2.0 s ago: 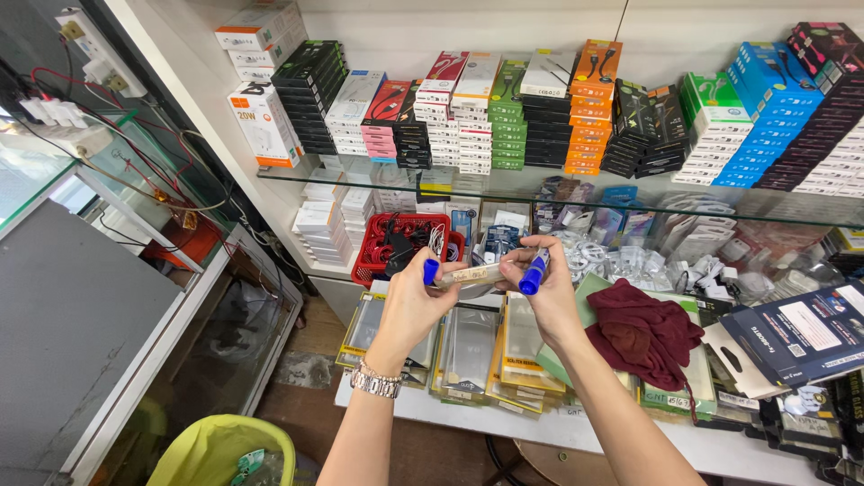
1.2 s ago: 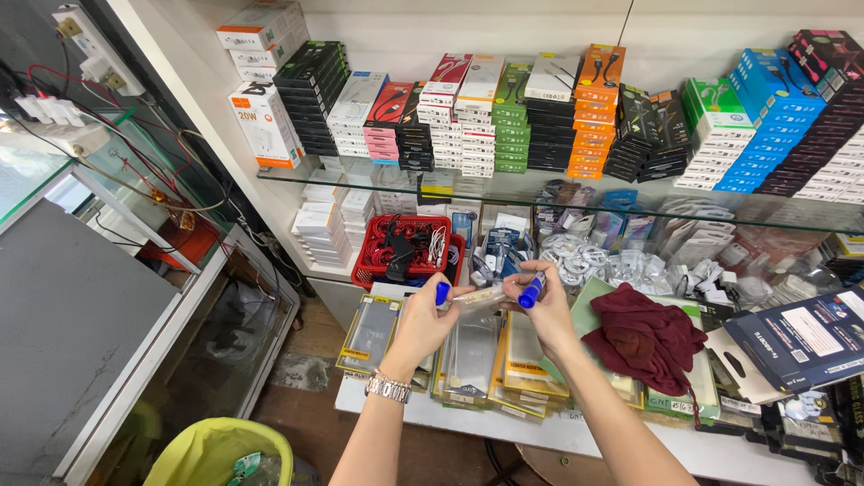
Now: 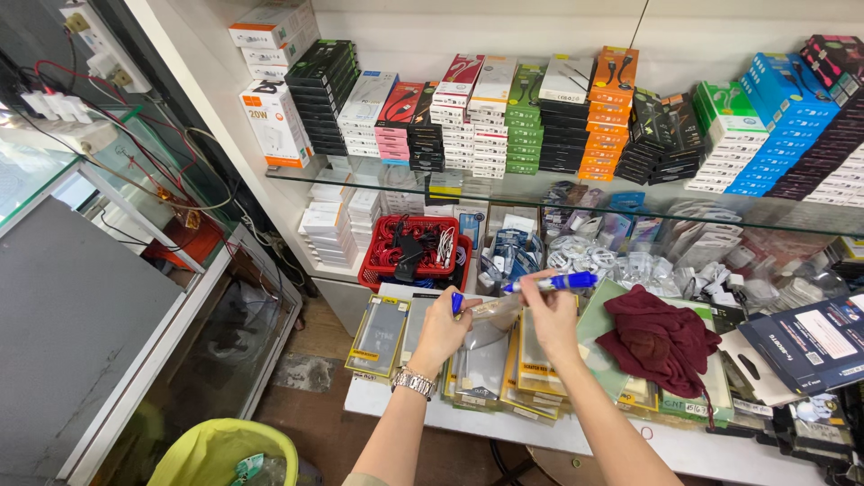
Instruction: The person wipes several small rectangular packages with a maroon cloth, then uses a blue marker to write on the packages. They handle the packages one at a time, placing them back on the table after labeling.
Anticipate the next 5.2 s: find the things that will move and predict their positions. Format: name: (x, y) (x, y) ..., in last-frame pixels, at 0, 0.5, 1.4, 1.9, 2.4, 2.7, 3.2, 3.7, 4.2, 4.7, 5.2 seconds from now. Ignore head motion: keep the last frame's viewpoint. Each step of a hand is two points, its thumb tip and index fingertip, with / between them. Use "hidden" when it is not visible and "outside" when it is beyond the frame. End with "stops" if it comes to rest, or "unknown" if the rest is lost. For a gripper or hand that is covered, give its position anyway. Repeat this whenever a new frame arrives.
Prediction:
blue marker: (553, 282) (520, 299) (516, 298) (521, 296) (521, 296) (522, 296) (526, 296) (560, 289) (559, 286) (582, 278) (542, 294)
blue marker cap: (456, 302) (457, 302) (456, 301) (455, 300) (457, 301) (456, 301) (456, 301) (464, 307) (448, 286) (446, 267) (459, 298)
clear plastic package with yellow trim: (493, 317) (483, 320) (481, 319) (481, 318) (481, 318) (482, 319) (484, 321) (496, 316) (493, 283) (507, 261) (497, 305)
left hand: (468, 309)/(462, 309) (469, 309)/(460, 308) (467, 308)/(458, 308) (467, 307)/(459, 307) (466, 308)/(457, 308) (467, 308)/(458, 308) (470, 309)/(460, 309) (487, 327)/(470, 308) (476, 297)/(453, 293) (476, 278)/(453, 273) (487, 311)/(464, 302)
right hand: (523, 281)/(523, 282) (494, 301)/(497, 299) (491, 301)/(497, 299) (495, 300)/(499, 300) (495, 300)/(500, 299) (497, 300)/(502, 299) (500, 299)/(507, 300) (535, 280)/(535, 272) (529, 281)/(534, 261) (541, 265)/(553, 243) (524, 302)/(522, 274)

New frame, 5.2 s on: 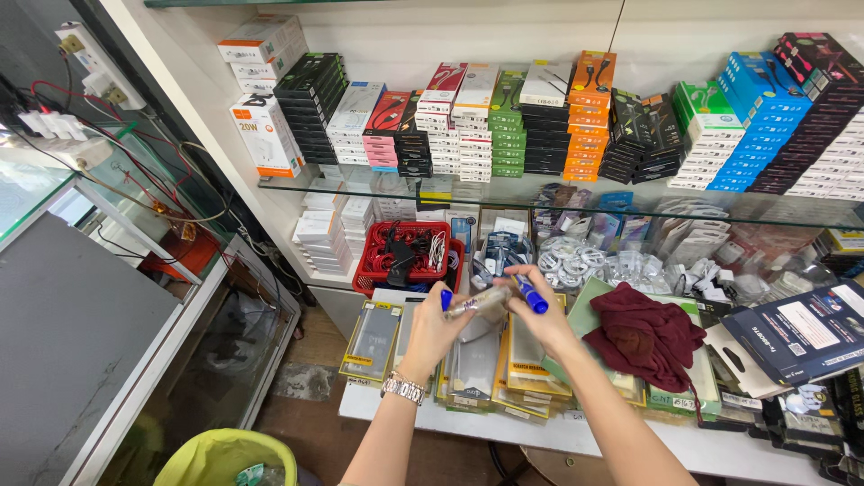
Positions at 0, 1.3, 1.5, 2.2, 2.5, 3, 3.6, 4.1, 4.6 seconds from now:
blue marker: (528, 293) (503, 302) (500, 301) (512, 300) (529, 298) (684, 241) (579, 291) (576, 294) (572, 299)
blue marker cap: (445, 300) (466, 288) (468, 290) (493, 311) (500, 308) (504, 278) (492, 244) (487, 272) (481, 270)
clear plastic package with yellow trim: (481, 305) (483, 328) (483, 332) (502, 333) (510, 324) (508, 339) stops
phone case in frosted white sleeve: hidden hidden hidden hidden hidden (607, 273) (532, 257) (524, 271) (522, 269)
left hand: (474, 311)/(451, 304) (484, 303)/(472, 296) (491, 303)/(475, 300) (518, 356)/(498, 289) (529, 353)/(507, 288) (535, 287)/(518, 270) (531, 239)/(506, 249) (525, 273)/(507, 274) (521, 270)/(494, 274)
right hand: (510, 302)/(508, 274) (497, 302)/(503, 277) (496, 300)/(502, 278) (518, 309)/(520, 284) (529, 303)/(533, 279) (648, 240)/(666, 216) (540, 286)/(548, 267) (536, 287)/(548, 269) (532, 288)/(547, 271)

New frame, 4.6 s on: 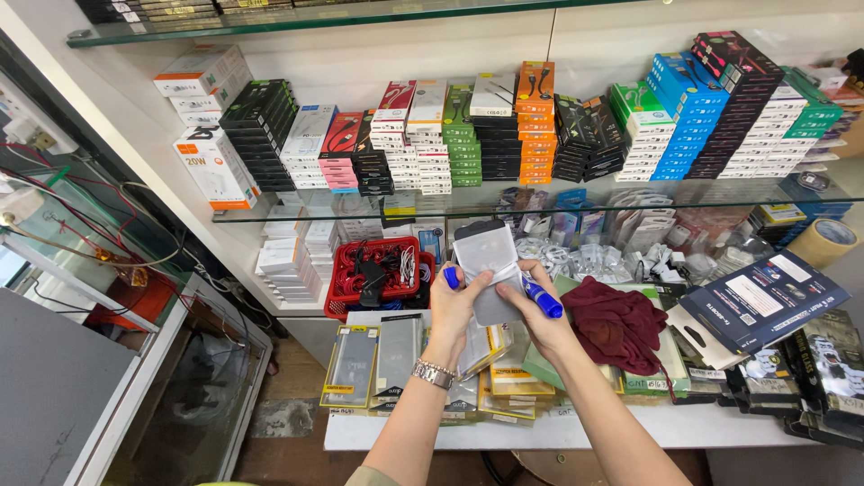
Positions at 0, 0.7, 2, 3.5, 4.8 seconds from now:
blue marker: (540, 296) (540, 300) (583, 247) (545, 271) (474, 315)
blue marker cap: (451, 278) (453, 280) (446, 275) (434, 297) (443, 302)
clear plastic package with yellow trim: (483, 348) (483, 348) (483, 348) (457, 338) (463, 341)
phone case in frosted white sleeve: (490, 273) (491, 276) (525, 256) (505, 292) hidden
left hand: (489, 274)/(464, 281) (490, 277)/(465, 286) (478, 274)/(463, 277) (461, 322)/(431, 298) (469, 321)/(444, 307)
right hand: (501, 289)/(514, 271) (501, 295)/(509, 275) (547, 241)/(555, 236) (524, 272)/(528, 250) (471, 316)/(468, 289)

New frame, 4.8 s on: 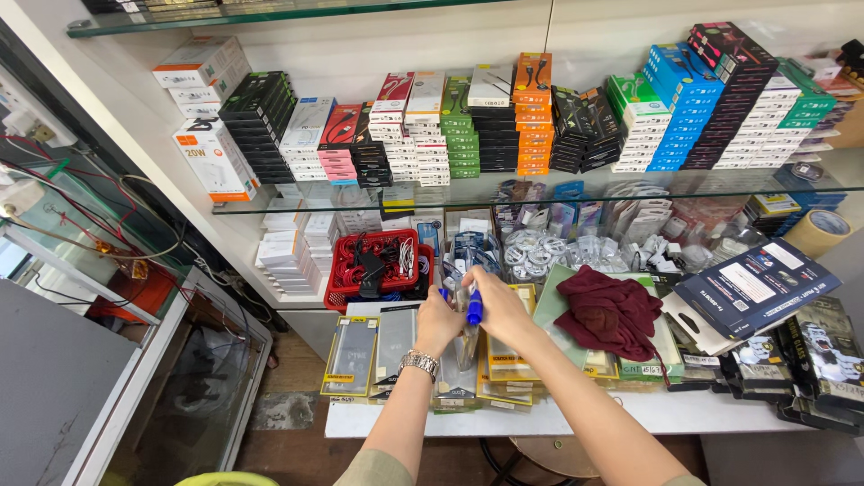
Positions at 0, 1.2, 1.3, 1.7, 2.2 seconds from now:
blue marker: (474, 305) (493, 301) (501, 298) (496, 294) (478, 282)
blue marker cap: (443, 293) (431, 294) (435, 298) (443, 311) (442, 312)
left hand: (468, 312)/(443, 299) (449, 294)/(447, 291) (455, 303)/(448, 294) (483, 322)/(451, 300) (469, 333)/(445, 308)
right hand: (471, 306)/(467, 280) (469, 311)/(475, 287) (477, 308)/(482, 288) (472, 302)/(478, 287) (464, 290)/(472, 275)

